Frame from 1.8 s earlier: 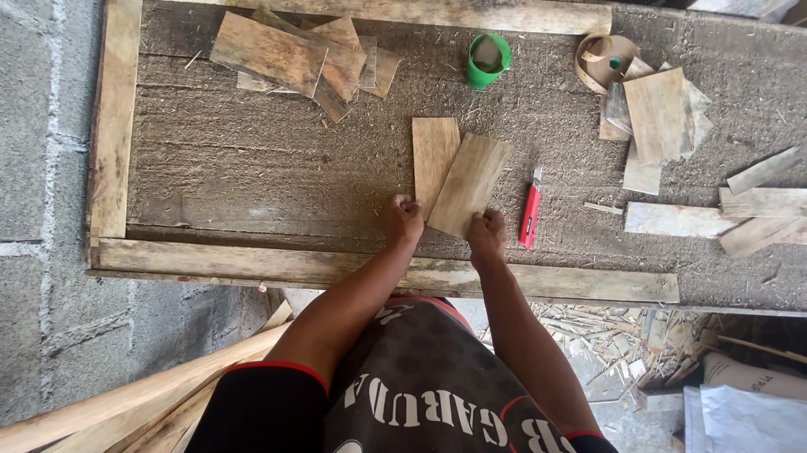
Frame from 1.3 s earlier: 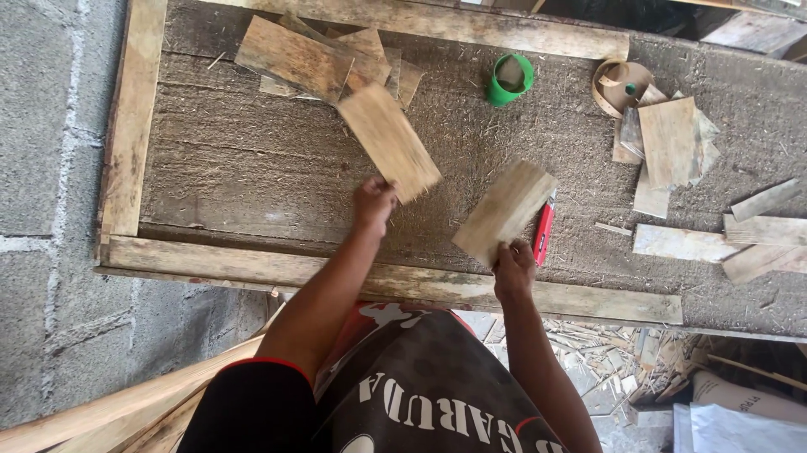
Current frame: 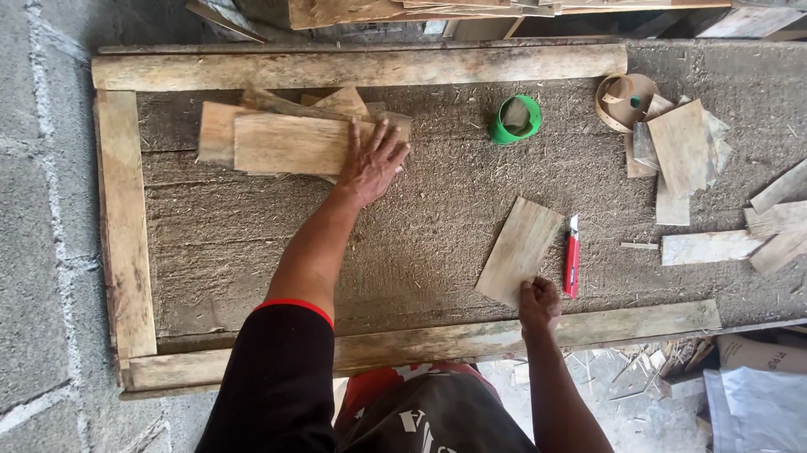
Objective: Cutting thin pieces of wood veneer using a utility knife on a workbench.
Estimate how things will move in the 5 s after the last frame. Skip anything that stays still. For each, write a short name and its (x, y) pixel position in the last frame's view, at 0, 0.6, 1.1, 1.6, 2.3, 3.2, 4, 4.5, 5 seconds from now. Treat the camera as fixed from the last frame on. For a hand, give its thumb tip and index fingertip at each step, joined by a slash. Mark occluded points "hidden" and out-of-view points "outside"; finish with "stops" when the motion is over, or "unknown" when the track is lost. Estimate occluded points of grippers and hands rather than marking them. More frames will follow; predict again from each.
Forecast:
tan rectangular veneer sheet: (293, 145) (258, 132) (301, 159) stops
long pale veneer sheet: (520, 253) (526, 243) (543, 216) (510, 219) (503, 222) (442, 218) (473, 233) (533, 233) (524, 227)
wide orange-brown veneer sheet: (681, 147) (681, 147) (681, 147) (681, 147) (708, 147) (648, 199) (571, 239) (600, 240) (600, 240)
pile of brown veneer sheets: (330, 111) (302, 104) (361, 149) stops
left hand: (396, 168)/(408, 142) (368, 166)/(370, 130) (505, 255)/(491, 244) (499, 263)/(490, 254) (491, 270)/(482, 259) (444, 272)/(439, 267) (467, 288)/(464, 281) (493, 266)/(491, 263) (492, 253)/(487, 244)
right hand: (524, 282)/(528, 279) (533, 272)/(537, 268) (560, 247)/(554, 239) (655, 195)/(651, 191) (694, 187)/(751, 159) (652, 235)/(654, 233) (559, 267)/(550, 264) (551, 267)/(550, 259) (545, 263)/(547, 255)

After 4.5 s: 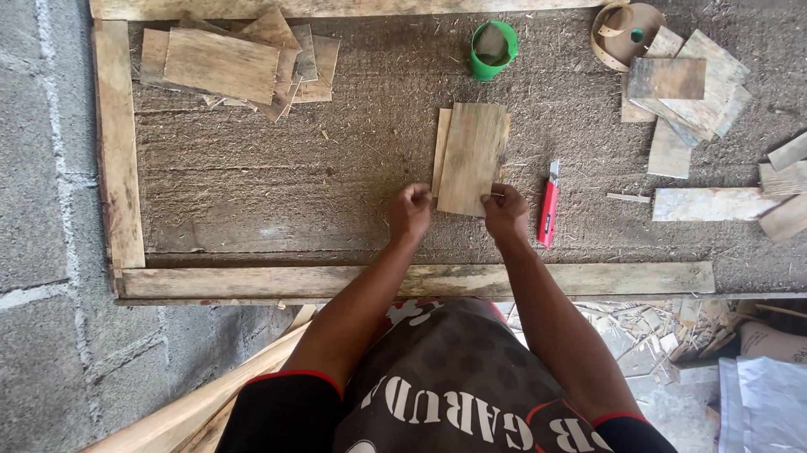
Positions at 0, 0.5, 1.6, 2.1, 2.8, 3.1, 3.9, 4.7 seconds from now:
left hand: (427, 193)/(428, 190) (430, 181)/(427, 172) (433, 181)/(430, 175) (435, 181)/(430, 174) (435, 181)/(430, 176) (434, 180)/(430, 176) (433, 176)/(417, 162) (428, 179)/(423, 165)

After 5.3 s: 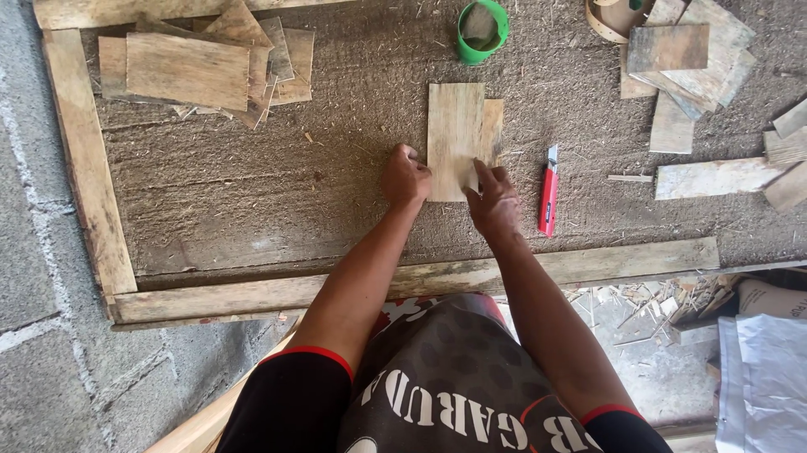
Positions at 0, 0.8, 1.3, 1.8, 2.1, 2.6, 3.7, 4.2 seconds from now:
red utility knife: (549, 193) (549, 193) (549, 193) (549, 193) (552, 183) (507, 144) (491, 128) (490, 140)
left hand: (423, 173)/(414, 158) (424, 153)/(407, 139) (419, 143)/(430, 133) (443, 156)/(471, 137) (470, 184)/(471, 135) (468, 186)/(477, 119) (469, 187)/(481, 114) (468, 187)/(480, 111)
right hand: (467, 188)/(474, 163) (466, 191)/(478, 155) (467, 193)/(477, 155) (501, 182)/(509, 157) (540, 198)/(562, 189) (510, 156)/(514, 138) (501, 147)/(494, 119) (499, 159)/(494, 137)

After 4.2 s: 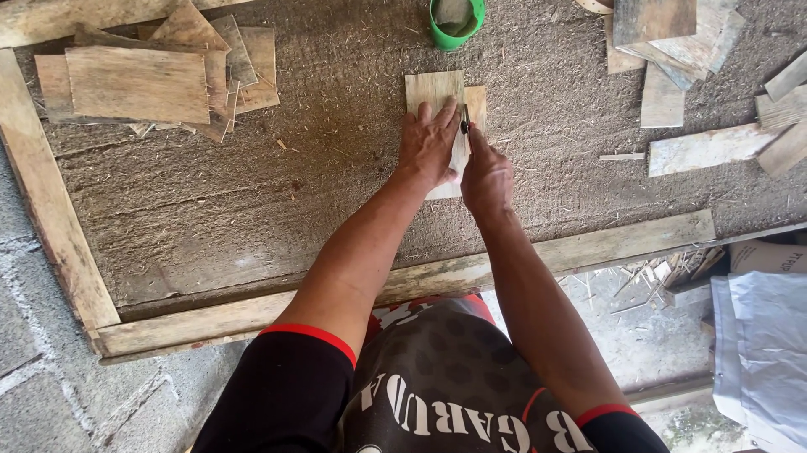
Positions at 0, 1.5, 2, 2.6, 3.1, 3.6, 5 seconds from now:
red utility knife: (468, 128) (465, 173) (465, 183) (467, 202) (468, 219) (477, 107) (469, 144)
left hand: (449, 180)/(455, 99) (444, 160)/(449, 107) (446, 172)/(450, 104) (443, 176)/(454, 104) (441, 177)/(452, 107) (456, 179)/(454, 102) (452, 181)/(454, 103)
right hand: (479, 149)/(472, 125) (474, 193)/(471, 170) (475, 208)/(470, 182) (477, 229)/(471, 202) (480, 245)/(475, 217) (483, 124)/(476, 107) (478, 164)/(474, 144)

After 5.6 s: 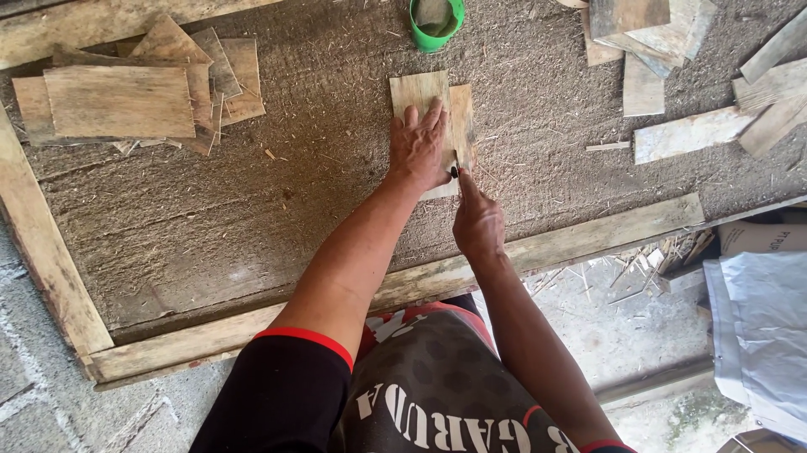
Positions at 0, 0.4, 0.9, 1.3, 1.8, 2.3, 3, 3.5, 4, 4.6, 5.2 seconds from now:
long pale veneer sheet: (424, 135) (423, 136) (424, 140) (426, 132) (426, 124) (420, 124) (277, 124) (260, 138) stops
wide orange-brown veneer sheet: (463, 126) (463, 126) (463, 126) (463, 126) (463, 126) (463, 126) (463, 126) (463, 126) (458, 105) (423, 147) (378, 179)
red utility knife: (456, 172) (458, 183) (461, 218) (532, 166) (534, 157) stops
narrow veneer offcut strip: hidden hidden (472, 135) (472, 135) (472, 115) (663, 211) hidden hidden hidden hidden hidden
square mottled veneer sheet: outside outside outside outside outside outside outside outside outside (718, 6) (454, 140)
left hand: (436, 177)/(441, 103) (450, 175)/(439, 105) (438, 186)/(441, 110) (446, 175)/(441, 105) (425, 165)/(396, 149) (406, 166)/(396, 166) (299, 167)/(303, 170) (380, 169)/(356, 170) (405, 174)/(372, 165) (382, 187)/(379, 185) (361, 196)/(357, 190)
right hand: (465, 189)/(462, 171) (467, 202)/(462, 182) (471, 238)/(465, 217) (521, 193)/(525, 161) (468, 148)/(489, 131) (638, 212)/(631, 207) (686, 180)/(717, 167) (675, 25)/outside (691, 19)/(709, 2) (694, 70)/(694, 62) (475, 147)/(470, 142)

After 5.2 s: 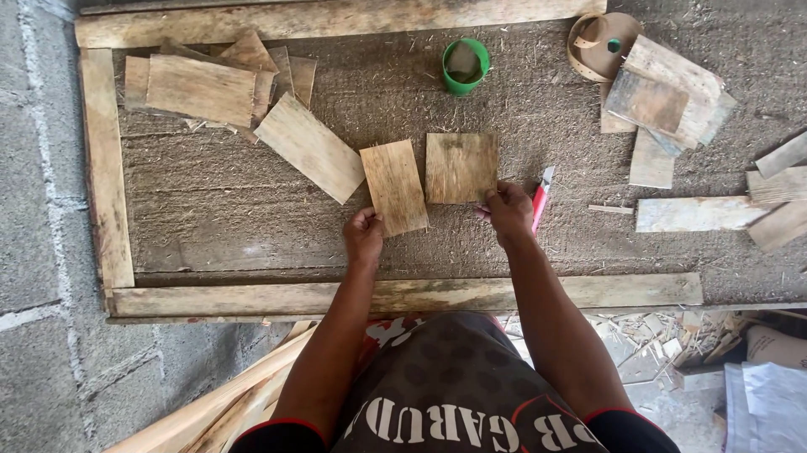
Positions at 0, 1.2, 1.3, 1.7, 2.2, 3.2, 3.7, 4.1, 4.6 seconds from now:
wide orange-brown veneer sheet: (393, 189) (397, 188) (396, 190) (401, 189) (446, 183) (438, 173) (387, 164) (406, 172) (405, 172)
left hand: (381, 215)/(380, 210) (382, 215)/(381, 210) (382, 215)/(381, 210) (385, 216)/(384, 211) (424, 209)/(422, 205) (414, 205)/(414, 196) (372, 198)/(370, 189) (387, 205)/(386, 194) (385, 206)/(384, 195)
right hand: (490, 191)/(487, 186) (475, 212)/(471, 206) (480, 214)/(478, 205) (492, 215)/(489, 210) (468, 218)/(473, 206) (496, 201)/(491, 197) (496, 191)/(492, 184) (513, 196)/(508, 190) (501, 196)/(501, 187)

